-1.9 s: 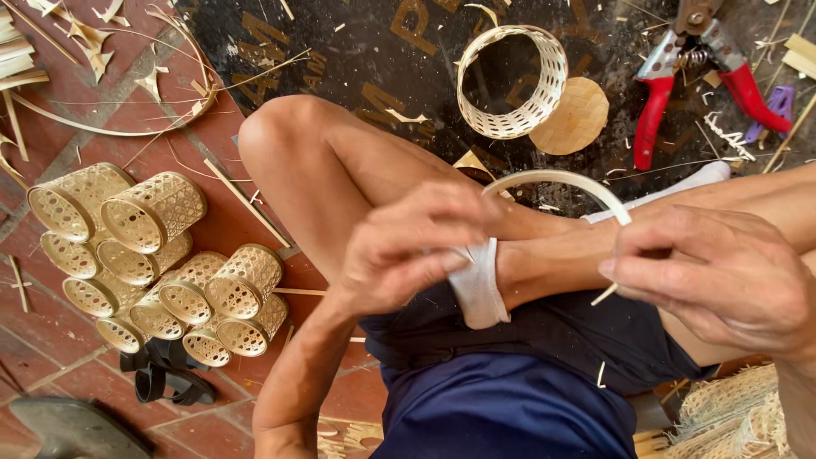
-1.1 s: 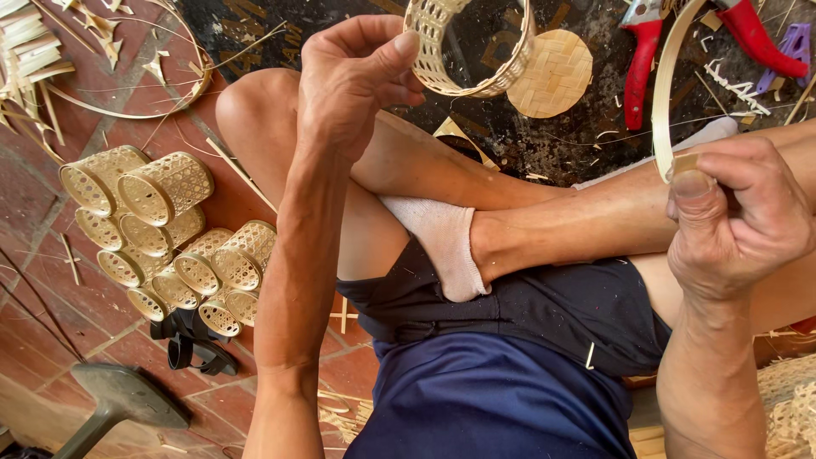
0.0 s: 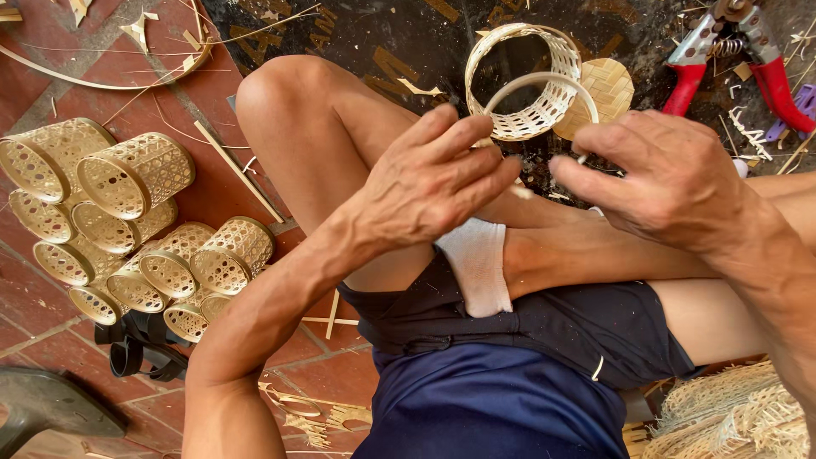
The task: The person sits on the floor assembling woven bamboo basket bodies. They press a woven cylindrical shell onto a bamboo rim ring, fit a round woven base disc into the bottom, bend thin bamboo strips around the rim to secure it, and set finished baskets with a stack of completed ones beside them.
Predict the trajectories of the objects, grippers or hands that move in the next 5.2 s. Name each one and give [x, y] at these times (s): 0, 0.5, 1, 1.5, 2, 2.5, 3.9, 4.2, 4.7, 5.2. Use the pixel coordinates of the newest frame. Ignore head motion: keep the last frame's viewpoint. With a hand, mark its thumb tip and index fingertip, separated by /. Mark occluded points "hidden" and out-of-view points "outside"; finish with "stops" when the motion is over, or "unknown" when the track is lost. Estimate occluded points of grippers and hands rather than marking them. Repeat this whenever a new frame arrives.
woven bamboo cylindrical shell: [523, 82] [520, 79] [521, 75] [526, 72] [522, 77] [522, 75] [516, 64] [512, 59] [502, 157] [495, 320]
thin curved bamboo strip: [542, 77] [519, 35] [518, 29] [522, 29] [520, 33] [518, 32] [521, 13] [517, 12] [498, 105] [504, 272]
left hand: [490, 198]/[521, 159] [496, 175]/[519, 136] [504, 153]/[520, 119] [517, 148]/[528, 112] [504, 138]/[510, 124] [495, 158]/[508, 129] [486, 140]/[503, 115] [482, 141]/[496, 119] [467, 235]/[484, 214] [459, 377]/[477, 360]
right hand: [589, 176]/[561, 163] [551, 151]/[550, 147] [554, 145]/[541, 137] [550, 150]/[545, 141] [559, 156]/[546, 141] [538, 161]/[528, 149] [545, 131]/[538, 112] [518, 117]/[518, 91] [542, 227]/[529, 203] [546, 369]/[526, 347]

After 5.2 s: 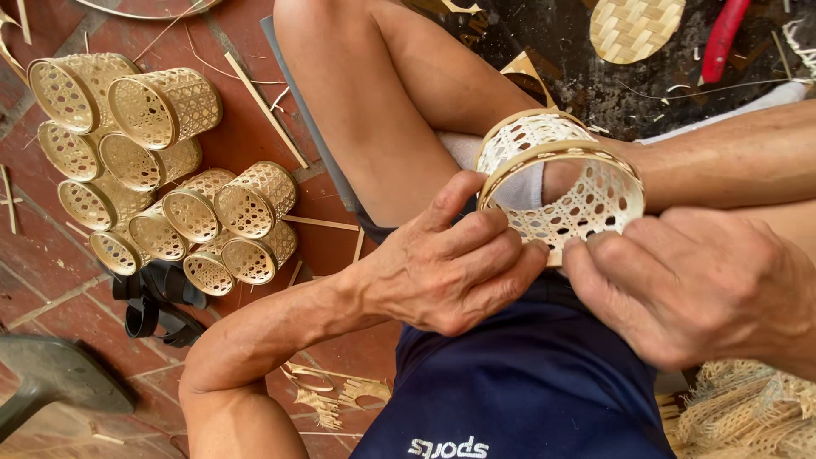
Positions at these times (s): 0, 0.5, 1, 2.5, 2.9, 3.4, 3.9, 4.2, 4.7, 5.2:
woven bamboo cylindrical shell: [558, 185] [562, 234] [527, 206] [535, 230] [533, 234] [526, 229] [528, 227] [536, 231] [539, 231] [539, 224]
thin curved bamboo strip: [561, 153] [580, 259] [548, 208] [527, 217] [536, 212] [528, 202] [522, 200] [534, 211] [526, 215] [525, 203]
bamboo rim ring: [529, 115] [509, 134] [492, 150] [517, 166] [519, 181] stops
left hand: [507, 276]/[531, 246] [523, 288]/[550, 285] [501, 274]/[523, 257] [490, 316]/[506, 288] [490, 293]/[510, 273] [496, 278]/[511, 263] [506, 280]/[518, 263] [513, 286]/[524, 269] [511, 283]/[521, 265] [523, 297]/[539, 268]
right hand: [605, 265]/[584, 236] [558, 204]/[593, 150] [557, 161]/[539, 133] [561, 302]/[570, 287] [554, 281]/[570, 282] [545, 282]/[576, 285] [552, 276]/[578, 276] [583, 287]/[588, 286] [599, 296]/[577, 279] [590, 291]/[577, 283]

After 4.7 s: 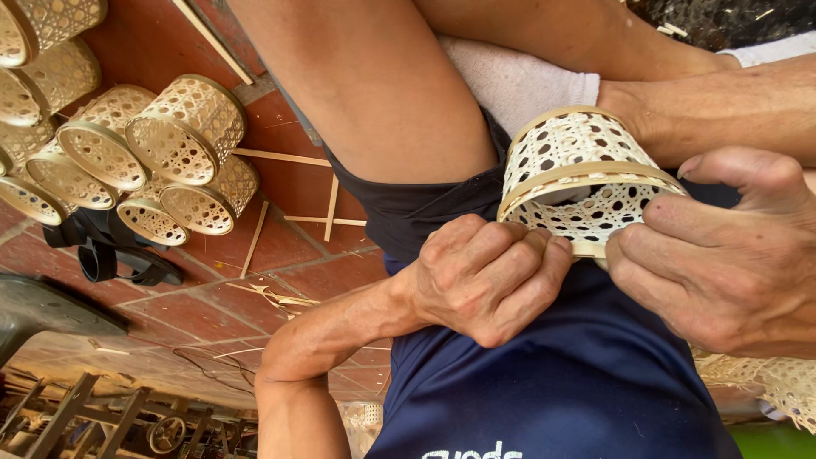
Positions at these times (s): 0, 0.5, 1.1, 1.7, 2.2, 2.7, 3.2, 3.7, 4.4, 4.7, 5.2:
woven bamboo cylindrical shell: [584, 181] [586, 173] [598, 219] [669, 6] outside outside outside outside outside outside outside
thin curved bamboo strip: [589, 177] [598, 164] [691, 226] hidden hidden hidden hidden hidden hidden hidden hidden
left hand: [538, 251]/[559, 235] [554, 273]/[584, 240] [563, 265]/[599, 233] [573, 152]/[618, 135] outside outside outside outside outside outside outside
right hand: [646, 263]/[623, 242] [637, 258]/[622, 249] [646, 248]/[627, 220] [683, 140]/[684, 108] unknown

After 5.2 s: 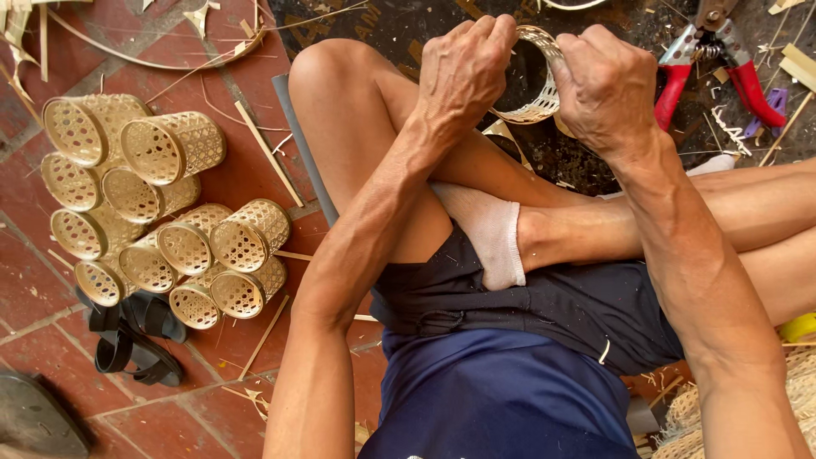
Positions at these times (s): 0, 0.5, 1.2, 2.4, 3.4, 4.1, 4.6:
woven bamboo cylindrical shell: [525, 77] [527, 57] [523, 54] [535, 53] [524, 60] [518, 60] [517, 63]
thin curved bamboo strip: [574, 6] [574, 6] [574, 6] [546, 53] [529, 18] [524, 20] [522, 22]
left hand: [496, 38]/[497, 37] [499, 76]/[490, 29] [496, 67]/[482, 35] [493, 133]/[505, 116] [508, 116]/[525, 92] [505, 108]/[512, 88] [500, 118]/[509, 91]
right hand: [557, 60]/[559, 50] [557, 59]/[559, 31] outside [612, 94]/[610, 86] [560, 111]/[556, 101] [555, 111]/[547, 100] [552, 103]/[548, 95]

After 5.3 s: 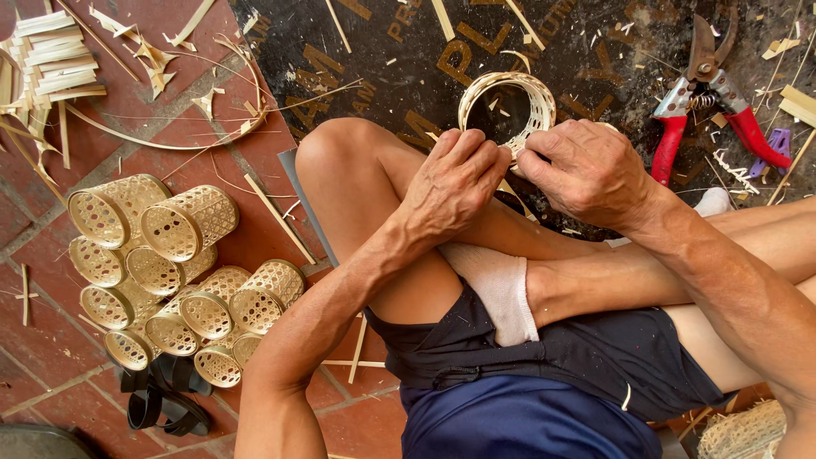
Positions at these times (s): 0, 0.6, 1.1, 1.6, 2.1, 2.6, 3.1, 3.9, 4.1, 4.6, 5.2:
woven bamboo cylindrical shell: [507, 119] [505, 118] [513, 236] [562, 372] [572, 394] [572, 425] [546, 382] [547, 382] [548, 390] [544, 365] [493, 93]
thin curved bamboo strip: [506, 79] [505, 77] [520, 207] [570, 392] [576, 403] [580, 439] [559, 366] [544, 358] [543, 367] [547, 341] [496, 56]
left hand: [494, 180]/[503, 149] [490, 180]/[498, 154] [480, 327]/[508, 290] [496, 458]/[517, 437] outside/[544, 456] outside [498, 447]/[530, 442] [526, 424]/[555, 334] [533, 439]/[558, 348] [541, 381]/[523, 346] [461, 86]/[450, 57]
right hand: [528, 168]/[526, 154] [529, 151]/[528, 144] [558, 298]/[547, 278] outside/[586, 435] outside/[615, 447] outside [585, 448]/[575, 417] [537, 438]/[543, 415] [534, 442]/[543, 422] [608, 369]/[609, 327] [529, 67]/[532, 60]

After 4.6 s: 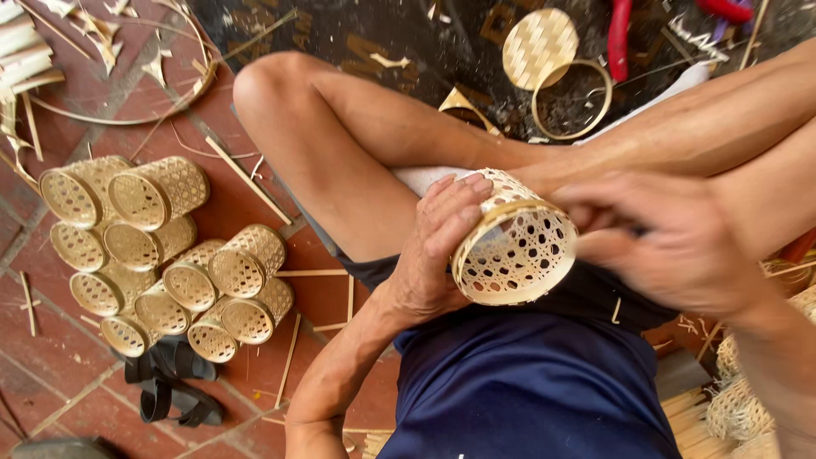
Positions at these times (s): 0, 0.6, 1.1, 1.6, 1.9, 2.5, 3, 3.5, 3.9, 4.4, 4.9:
woven bamboo cylindrical shell: [510, 238] outside outside [476, 107] [492, 241] [499, 235] [511, 288] [508, 251] [505, 175] [433, 9] [457, 18]
thin curved bamboo strip: [510, 214] outside outside [460, 38] [479, 187] [482, 185] [492, 235] [495, 222] [496, 152] outside outside
left hand: [519, 271]/[475, 206] outside [435, 46]/[435, 28] [460, 135]/[455, 101] [471, 257]/[487, 238] [475, 224]/[473, 206] [476, 299]/[483, 282] [510, 293]/[516, 282] [536, 181]/[543, 165] outside [426, 8]/outside
right hand: [575, 224]/[568, 177] outside outside [494, 130]/[490, 92] [514, 258]/[499, 233] [508, 235]/[499, 193] [509, 296]/[493, 275] [506, 309]/[529, 202] [518, 193]/[523, 139] [480, 50]/outside outside

